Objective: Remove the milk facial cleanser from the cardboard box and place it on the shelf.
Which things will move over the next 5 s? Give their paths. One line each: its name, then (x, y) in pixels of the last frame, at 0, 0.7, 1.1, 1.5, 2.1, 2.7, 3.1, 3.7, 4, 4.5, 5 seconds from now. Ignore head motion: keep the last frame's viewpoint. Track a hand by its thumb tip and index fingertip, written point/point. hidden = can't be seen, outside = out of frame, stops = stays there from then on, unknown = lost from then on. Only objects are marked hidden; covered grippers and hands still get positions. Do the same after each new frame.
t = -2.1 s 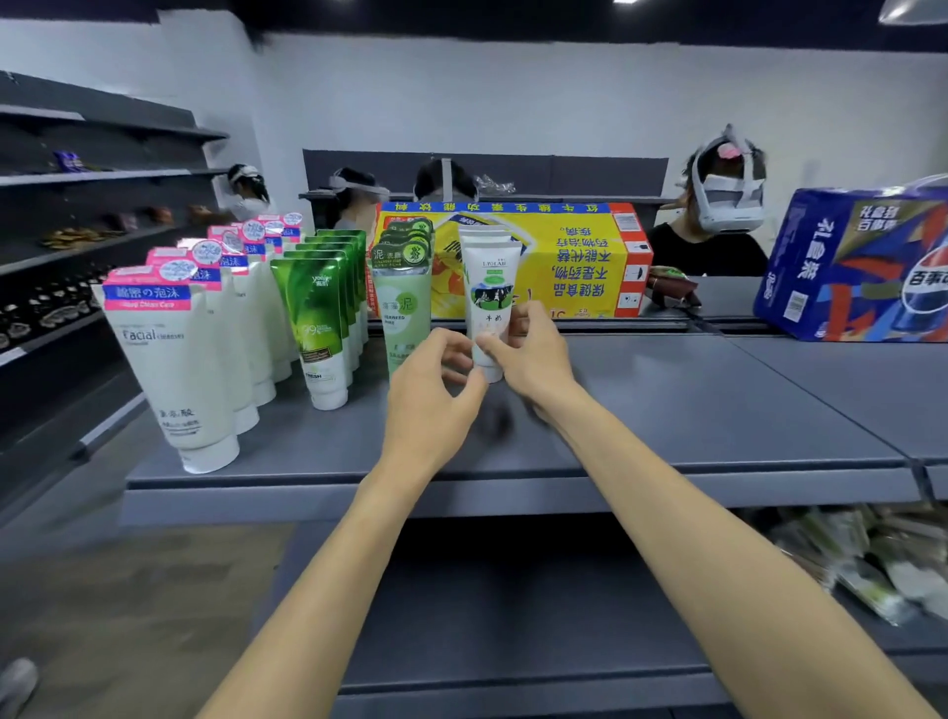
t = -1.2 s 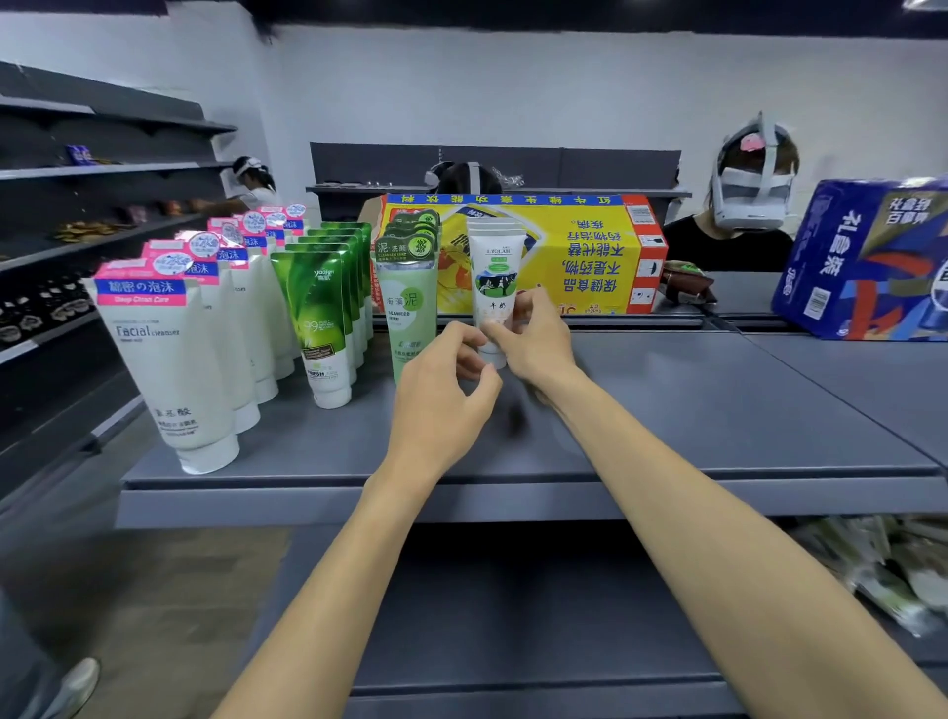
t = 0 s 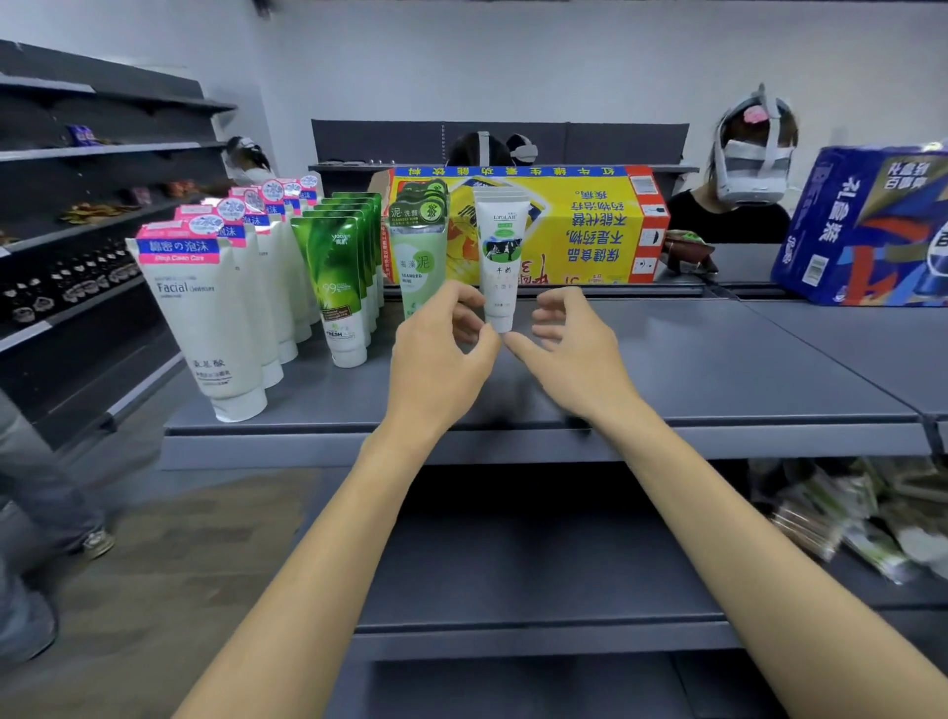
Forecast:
white milk cleanser tube with cow print: hidden outside outside outside outside outside (427, 607) (490, 374) (505, 295) (506, 273) (503, 263)
left hand: (487, 327)/(486, 309) (482, 611)/(481, 586) outside outside outside outside (405, 614)/(400, 591) (416, 420)/(414, 395) (433, 338)/(433, 316) (475, 333)/(478, 314) (482, 319)/(484, 301)
right hand: (505, 336)/(538, 305) (514, 688)/(525, 639) outside outside outside outside (429, 641)/(454, 599) (479, 419)/(509, 383) (489, 334)/(520, 307) (489, 305)/(515, 290) (486, 294)/(512, 281)

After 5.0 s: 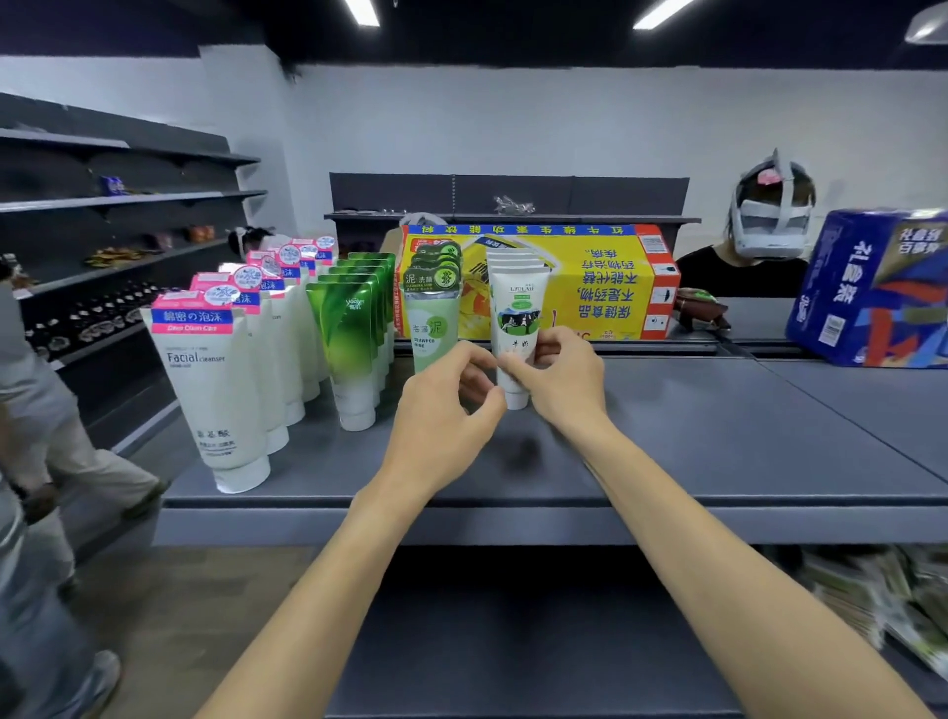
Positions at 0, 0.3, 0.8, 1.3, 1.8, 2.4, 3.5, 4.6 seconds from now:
white milk cleanser tube with cow print: (517, 329) (516, 330) (522, 272) stops
white milk cleanser tube with cow print: outside outside outside outside outside outside outside (498, 566)
left hand: (496, 389)/(499, 371) (498, 391)/(504, 373) (491, 389)/(492, 374) (447, 522)/(452, 489) outside/(469, 706) outside outside (450, 591)/(455, 549)
right hand: (500, 359)/(526, 346) (495, 358)/(525, 346) (498, 378)/(543, 338) (504, 566)/(540, 501) outside outside outside (492, 603)/(512, 547)

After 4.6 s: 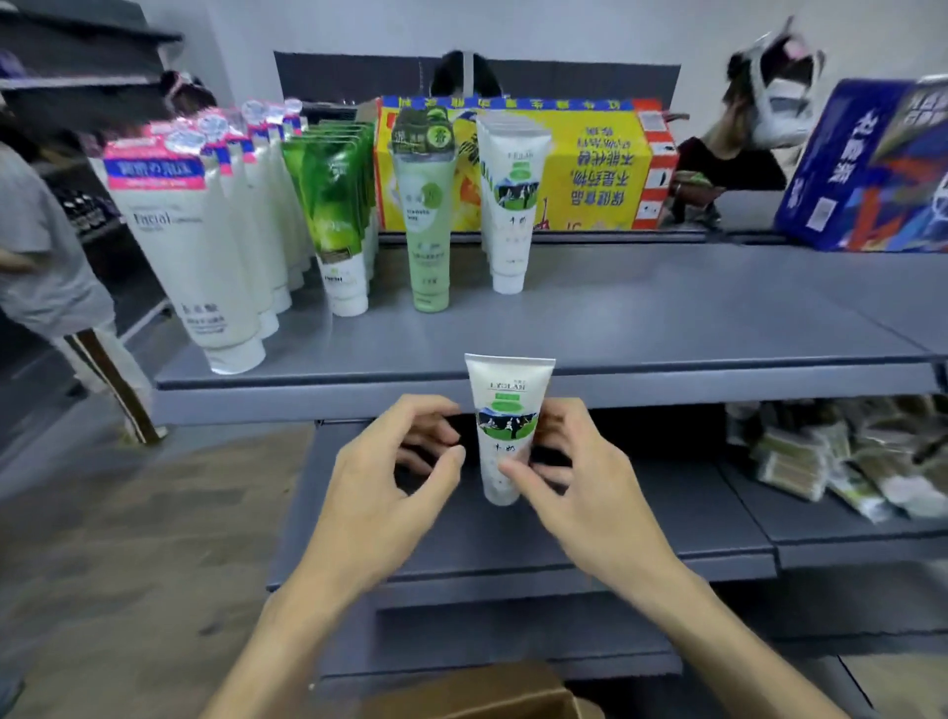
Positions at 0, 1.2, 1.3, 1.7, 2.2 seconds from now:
white milk cleanser tube with cow print: (507, 427) (540, 216) (538, 213) (532, 208) (528, 206)
left hand: (461, 453)/(464, 415) (498, 268)/(497, 238) stops
right hand: (499, 465)/(518, 413) (522, 271)/(537, 231) (520, 265)/(537, 227) (514, 260)/(528, 225) (515, 258)/(531, 224)

